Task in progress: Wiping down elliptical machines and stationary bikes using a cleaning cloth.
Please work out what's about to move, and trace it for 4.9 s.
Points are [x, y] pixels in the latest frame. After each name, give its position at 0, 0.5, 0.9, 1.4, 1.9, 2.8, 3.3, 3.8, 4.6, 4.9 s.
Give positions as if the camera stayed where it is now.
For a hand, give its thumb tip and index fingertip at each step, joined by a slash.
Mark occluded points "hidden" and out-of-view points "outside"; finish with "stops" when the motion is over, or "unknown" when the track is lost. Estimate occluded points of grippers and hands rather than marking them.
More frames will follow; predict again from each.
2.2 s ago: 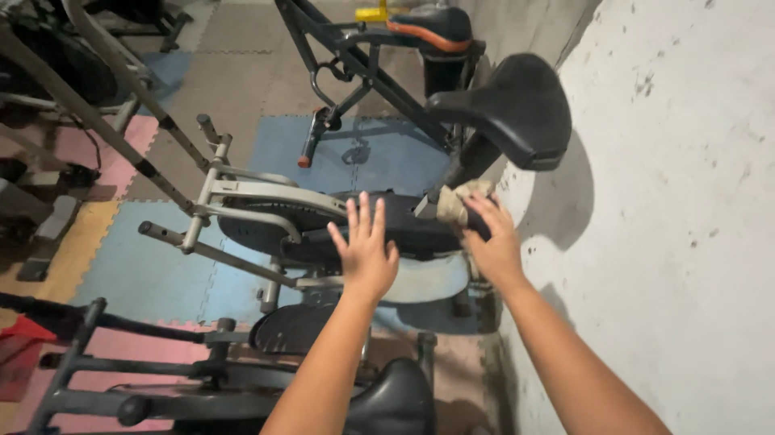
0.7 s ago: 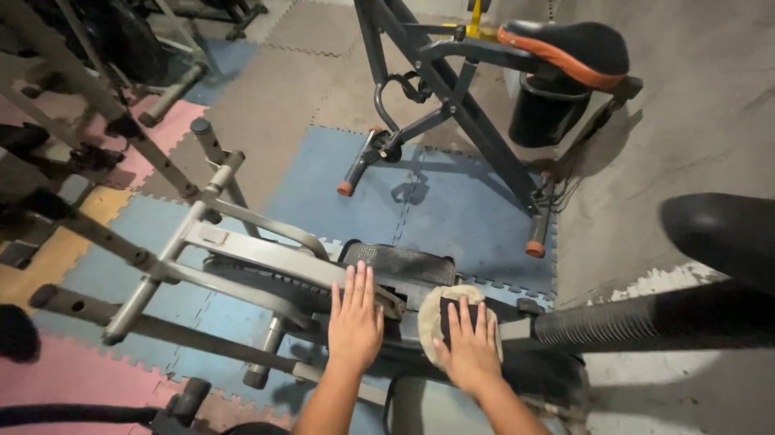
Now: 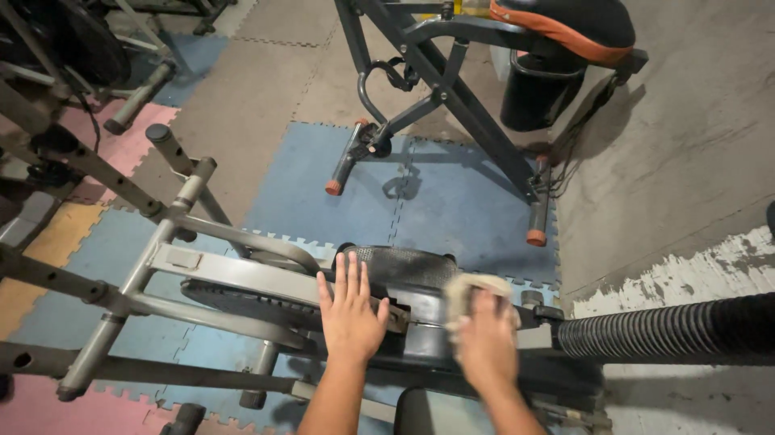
beige and dark purple cleaning cloth: [480, 304] [436, 299] [445, 317] [500, 293] [488, 345] [543, 366] [562, 363] [560, 356] [595, 362] [501, 368]
left hand: [384, 300]/[357, 261] [383, 295]/[359, 260] [386, 293]/[355, 264] [395, 296]/[359, 263] [439, 360]/[436, 311] [501, 406]/[499, 347] [519, 414]/[519, 354] [519, 411]/[519, 350] [512, 415]/[513, 348] [483, 396]/[493, 351]
right hand: [476, 311]/[486, 285] [419, 317]/[427, 278] [418, 328]/[444, 295] [489, 282]/[521, 286] [489, 383]/[489, 343] [548, 391]/[555, 365] [566, 372]/[558, 380] [546, 379]/[558, 350] [584, 377]/[592, 367] [498, 381]/[497, 356]

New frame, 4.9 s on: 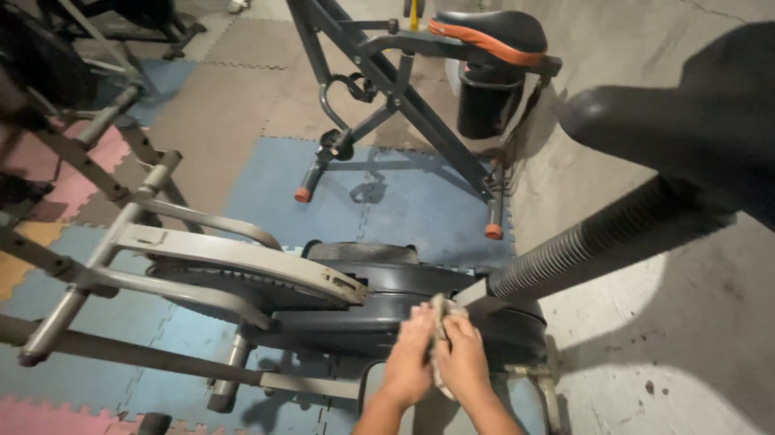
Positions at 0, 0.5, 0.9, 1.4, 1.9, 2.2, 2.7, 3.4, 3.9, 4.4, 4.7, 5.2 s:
beige and dark purple cleaning cloth: [446, 331] [382, 309] [430, 319] [231, 263] [293, 284] [217, 259] [148, 247] [107, 251] [174, 225] [157, 234] [261, 264] [150, 209]
left hand: [428, 353]/[434, 311] [359, 344]/[350, 308] [256, 324]/[232, 275] [192, 312]/[168, 263] [141, 269]/[90, 249] [149, 269]/[94, 247] [80, 301]/[93, 278] [77, 298]/[86, 286] [59, 297]/[70, 282] [77, 304]/[78, 264] [87, 302]/[73, 265] [91, 306]/[80, 266]
right hand: [443, 343]/[442, 322] [366, 331]/[361, 308] [425, 341]/[431, 317] [223, 290]/[203, 256] [288, 300]/[287, 267] [210, 284]/[199, 248] [167, 250]/[153, 231] [122, 259]/[111, 254] [171, 220]/[179, 213] [148, 244]/[164, 237] [262, 257]/[277, 260] [141, 237]/[149, 207]

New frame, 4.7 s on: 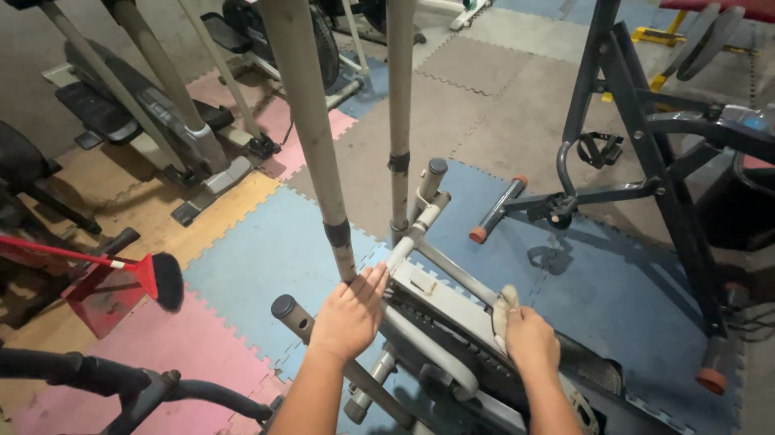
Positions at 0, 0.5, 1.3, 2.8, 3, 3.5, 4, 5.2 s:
beige and dark purple cleaning cloth: [505, 314] [433, 226] [390, 299] [376, 300] [382, 294] [450, 376] outside hidden
left hand: [380, 303]/[383, 267] [378, 307]/[384, 269] [361, 326]/[350, 295] [361, 334]/[349, 293] [357, 346]/[351, 296] [388, 407]/[389, 342] outside unknown
right hand: [515, 311]/[518, 315] [418, 250]/[430, 223] [394, 340]/[381, 322] [367, 324]/[383, 306] [386, 301]/[390, 307] [474, 422]/[443, 378] outside unknown

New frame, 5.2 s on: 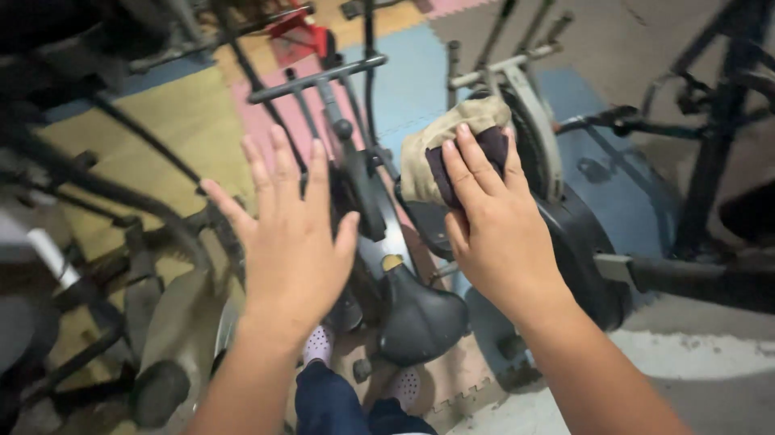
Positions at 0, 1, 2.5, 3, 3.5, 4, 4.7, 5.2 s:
beige and dark purple cleaning cloth: [455, 152] [93, 90] outside outside outside outside outside outside
left hand: [355, 219]/[314, 144] [50, 168]/outside outside outside outside outside outside outside
right hand: [454, 214]/[447, 145] [132, 145]/[78, 84] outside outside outside outside outside outside

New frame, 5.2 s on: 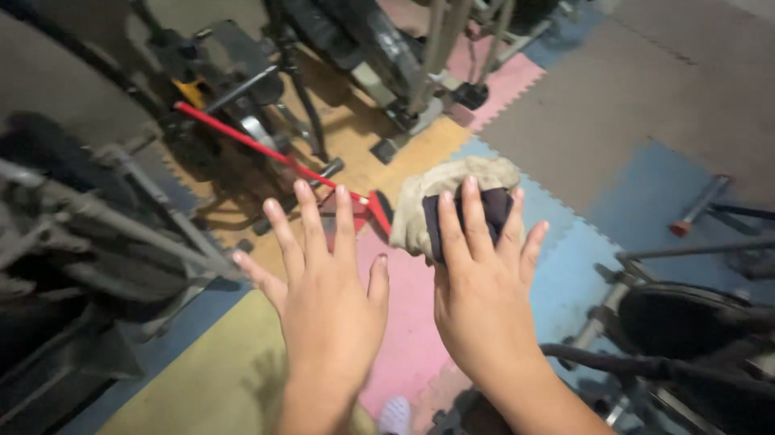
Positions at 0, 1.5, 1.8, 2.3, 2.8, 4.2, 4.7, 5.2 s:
beige and dark purple cleaning cloth: [458, 208] outside outside outside outside outside outside outside
left hand: [383, 265]/[339, 192] [662, 331]/[738, 248] outside outside outside outside outside outside
right hand: [437, 267]/[445, 200] [737, 368]/outside outside outside outside outside outside outside

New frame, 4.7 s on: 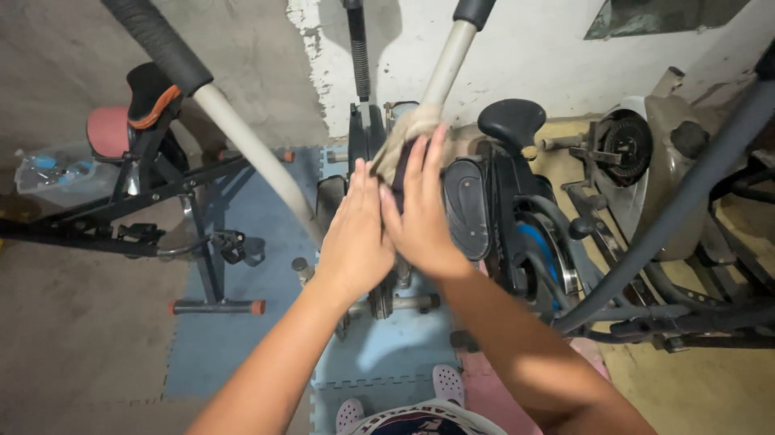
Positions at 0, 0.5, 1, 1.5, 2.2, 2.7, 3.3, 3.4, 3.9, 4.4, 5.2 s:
beige and dark purple cleaning cloth: [409, 147] [419, 106] [415, 115] [402, 134] [411, 86] [405, 153] [390, 187] [388, 192] [387, 230] [395, 173] [339, 195]
left hand: [387, 225]/[369, 169] [401, 188]/[384, 126] [393, 192]/[381, 144] [390, 199]/[373, 158] [393, 166]/[377, 114] [387, 219]/[374, 176] [385, 240]/[380, 210] [384, 242]/[379, 213] [377, 277]/[383, 243] [380, 220]/[375, 178] [319, 216]/[314, 213]
right hand: [381, 186]/[415, 135] [378, 123]/[428, 94] [383, 130]/[431, 113] [367, 150]/[415, 129] [390, 104]/[408, 93] [367, 162]/[420, 141] [368, 194]/[398, 172] [367, 198]/[395, 177] [376, 238]/[398, 219] [373, 178]/[410, 158] [322, 196]/[350, 166]

